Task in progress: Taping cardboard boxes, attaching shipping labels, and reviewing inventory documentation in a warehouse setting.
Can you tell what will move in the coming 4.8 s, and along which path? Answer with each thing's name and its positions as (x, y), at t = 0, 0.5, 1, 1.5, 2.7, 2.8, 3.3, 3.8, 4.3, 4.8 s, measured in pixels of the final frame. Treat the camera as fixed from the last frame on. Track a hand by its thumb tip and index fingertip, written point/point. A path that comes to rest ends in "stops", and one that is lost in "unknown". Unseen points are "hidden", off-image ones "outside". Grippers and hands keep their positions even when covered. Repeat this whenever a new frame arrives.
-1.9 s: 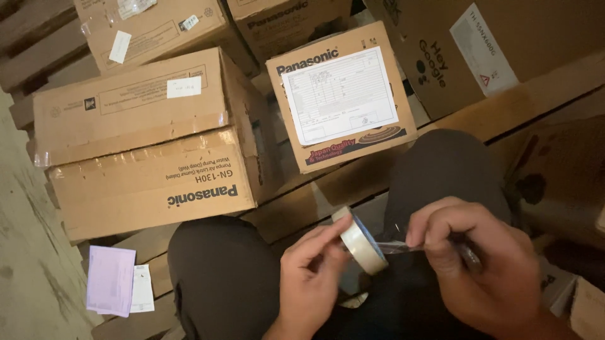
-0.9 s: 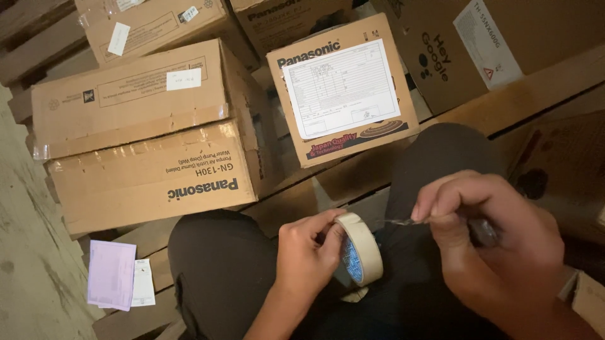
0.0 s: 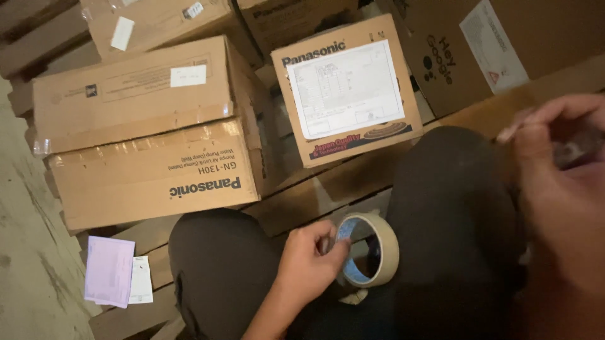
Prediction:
roll of clear tape: (368, 249) (357, 247) (344, 268) (288, 286) (278, 322) (273, 320) (262, 319) (267, 322) (271, 322) (277, 322)
small metal cutter: (570, 151) (539, 168) (520, 178) hidden (326, 264) (333, 265) (369, 270) (378, 259) (384, 255) (392, 258)
scrap strip of clear tape: (415, 174) (419, 158) (452, 168) (479, 177) hidden hidden (501, 183) stops
left hand: (348, 240)/(323, 256) (334, 241)/(326, 249) (315, 254)/(299, 261) (258, 274)/(234, 283) (251, 311)/(227, 328) (251, 311)/(227, 327) (232, 310)/(215, 321) (239, 313)/(226, 321) (249, 314)/(235, 325) (253, 313)/(237, 323)
right hand: (519, 120)/(534, 119) (487, 125)/(471, 109) (478, 183)/(477, 157) (520, 225)/(503, 199) (302, 279)/(302, 257) (307, 276)/(306, 265) (343, 286)/(332, 288) (353, 272)/(332, 274) (363, 274)/(342, 273) (372, 269)/(338, 264)

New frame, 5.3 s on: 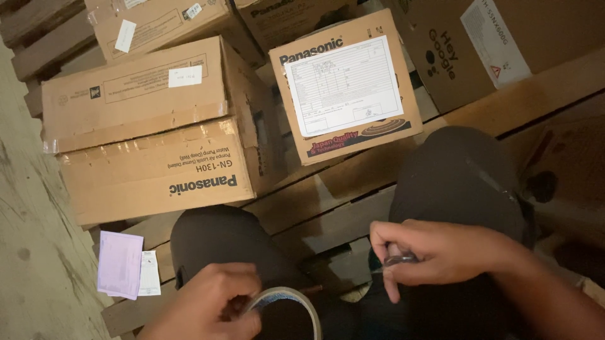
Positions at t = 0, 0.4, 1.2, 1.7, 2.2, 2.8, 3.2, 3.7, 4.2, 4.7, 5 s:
roll of clear tape: (282, 319) (284, 296) (309, 187) (286, 155) (285, 145) (293, 134) hidden hidden hidden (257, 152) (257, 152)
small metal cutter: (400, 259) (407, 233) (455, 109) (440, 88) (451, 86) (444, 91) (438, 94) (434, 94) (433, 94) (429, 98) (421, 103)
left hand: (256, 313)/(237, 319) (274, 273)/(282, 270) (285, 179)/(317, 168) (305, 156)/(281, 177) (295, 145)/(271, 164) (303, 132)/(285, 145) (294, 134)/(284, 136) (291, 131)/(285, 133) (294, 137)/(287, 137) (294, 142)/(289, 144) (295, 141)/(290, 144)
right hand: (381, 276)/(391, 265) (398, 252)/(385, 242) (458, 116)/(462, 130) (438, 93)/(446, 103) (450, 92)/(451, 98) (442, 94)/(445, 102) (435, 98)/(438, 102) (432, 98)/(437, 101) (430, 98)/(436, 103) (428, 101)/(432, 104) (423, 101)/(428, 107)

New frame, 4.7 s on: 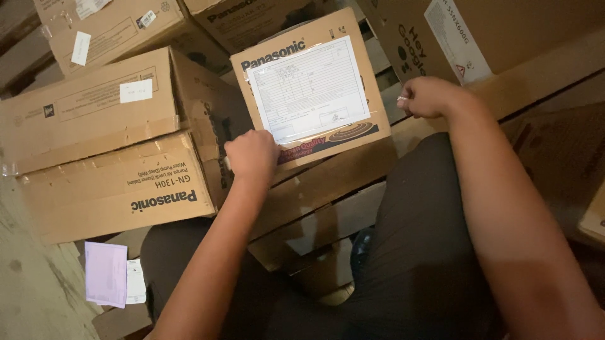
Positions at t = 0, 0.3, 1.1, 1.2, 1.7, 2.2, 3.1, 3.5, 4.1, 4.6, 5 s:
roll of clear tape: (229, 162) (229, 162) (230, 163) (230, 163) (230, 163) (230, 163) (231, 163) (232, 164) (242, 158) (253, 152) (262, 146)
small metal cutter: (402, 100) (395, 104) hidden hidden hidden hidden hidden hidden hidden (297, 123) (282, 143)
left hand: (267, 150)/(263, 153) (268, 148)/(264, 152) (272, 151)/(265, 153) (272, 151)/(265, 153) (269, 151)/(264, 153) (267, 151)/(265, 154) (268, 150)/(265, 153) (263, 148)/(265, 151) (280, 144)/(264, 149) (265, 156)/(259, 151) (265, 156)/(260, 148)
right hand: (400, 104)/(406, 105) (396, 102)/(403, 107) (413, 128)/(434, 110) (417, 122)/(433, 113) (395, 128)/(416, 121) (410, 111)/(412, 104) (354, 112)/(380, 83) (296, 134)/(304, 114) (283, 144)/(292, 129) (297, 130)/(296, 127) (292, 144)/(286, 145)

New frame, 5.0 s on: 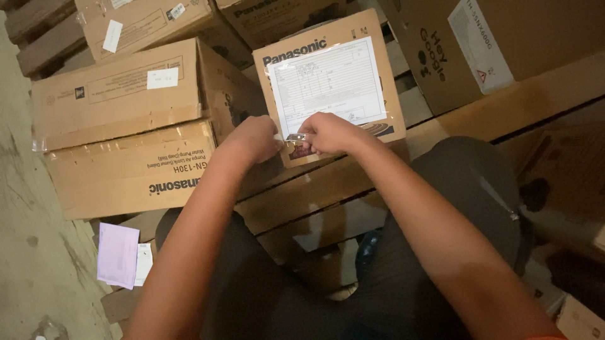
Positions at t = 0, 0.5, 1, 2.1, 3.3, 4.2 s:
roll of clear tape: (278, 139) (278, 140) (277, 139) hidden (296, 234) (121, 163)
small metal cutter: (297, 138) (296, 138) (288, 141) (290, 124) (337, 111) (267, 197)
left hand: (280, 149)/(276, 141) (281, 149)/(275, 141) (279, 146)/(274, 138) (271, 181)/(269, 180) (292, 244)/(295, 239) (116, 175)/(92, 168)
right hand: (307, 139)/(301, 140) (303, 143)/(299, 140) (298, 150)/(291, 147) (294, 136)/(299, 127) (318, 114)/(330, 121) (269, 209)/(268, 203)

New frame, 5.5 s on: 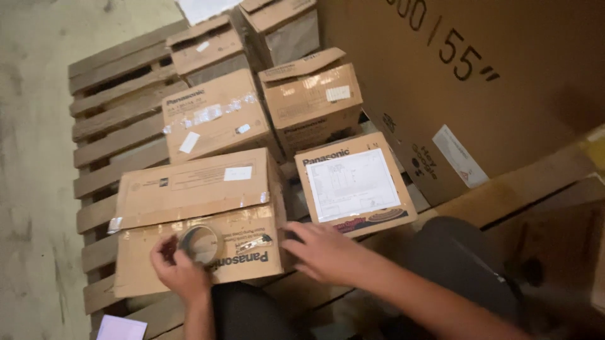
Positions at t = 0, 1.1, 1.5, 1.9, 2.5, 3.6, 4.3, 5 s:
small Panasonic box with white form: (354, 186) (354, 186) (354, 186) (354, 186) (354, 186) (354, 185) (359, 206) (371, 228)
left hand: (179, 253)/(171, 239) (175, 255)/(167, 247) (172, 266)/(159, 251) (308, 303)/(316, 267) (374, 303)/(378, 305) (342, 273)/(347, 272) (303, 256)/(313, 258) (314, 242)/(333, 244)
right hand: (301, 270)/(284, 246) (503, 256)/(496, 252) (467, 254)/(470, 256) (391, 299)/(387, 291) (367, 320)/(378, 288) (372, 126)/(370, 134) (392, 145)/(399, 158) (405, 178)/(410, 176)

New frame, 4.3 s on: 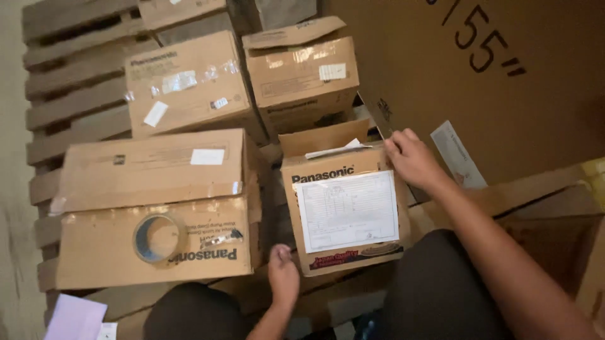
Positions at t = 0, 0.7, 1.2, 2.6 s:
small Panasonic box with white form: (344, 203) (353, 227) (356, 235) (385, 252)
left hand: (280, 251)/(290, 253) (292, 238)/(313, 241) (291, 216)/(307, 219) (316, 231)/(315, 229)
right hand: (388, 141)/(394, 156) (399, 181)/(403, 177) (405, 197)/(406, 190) (424, 217)/(420, 196)

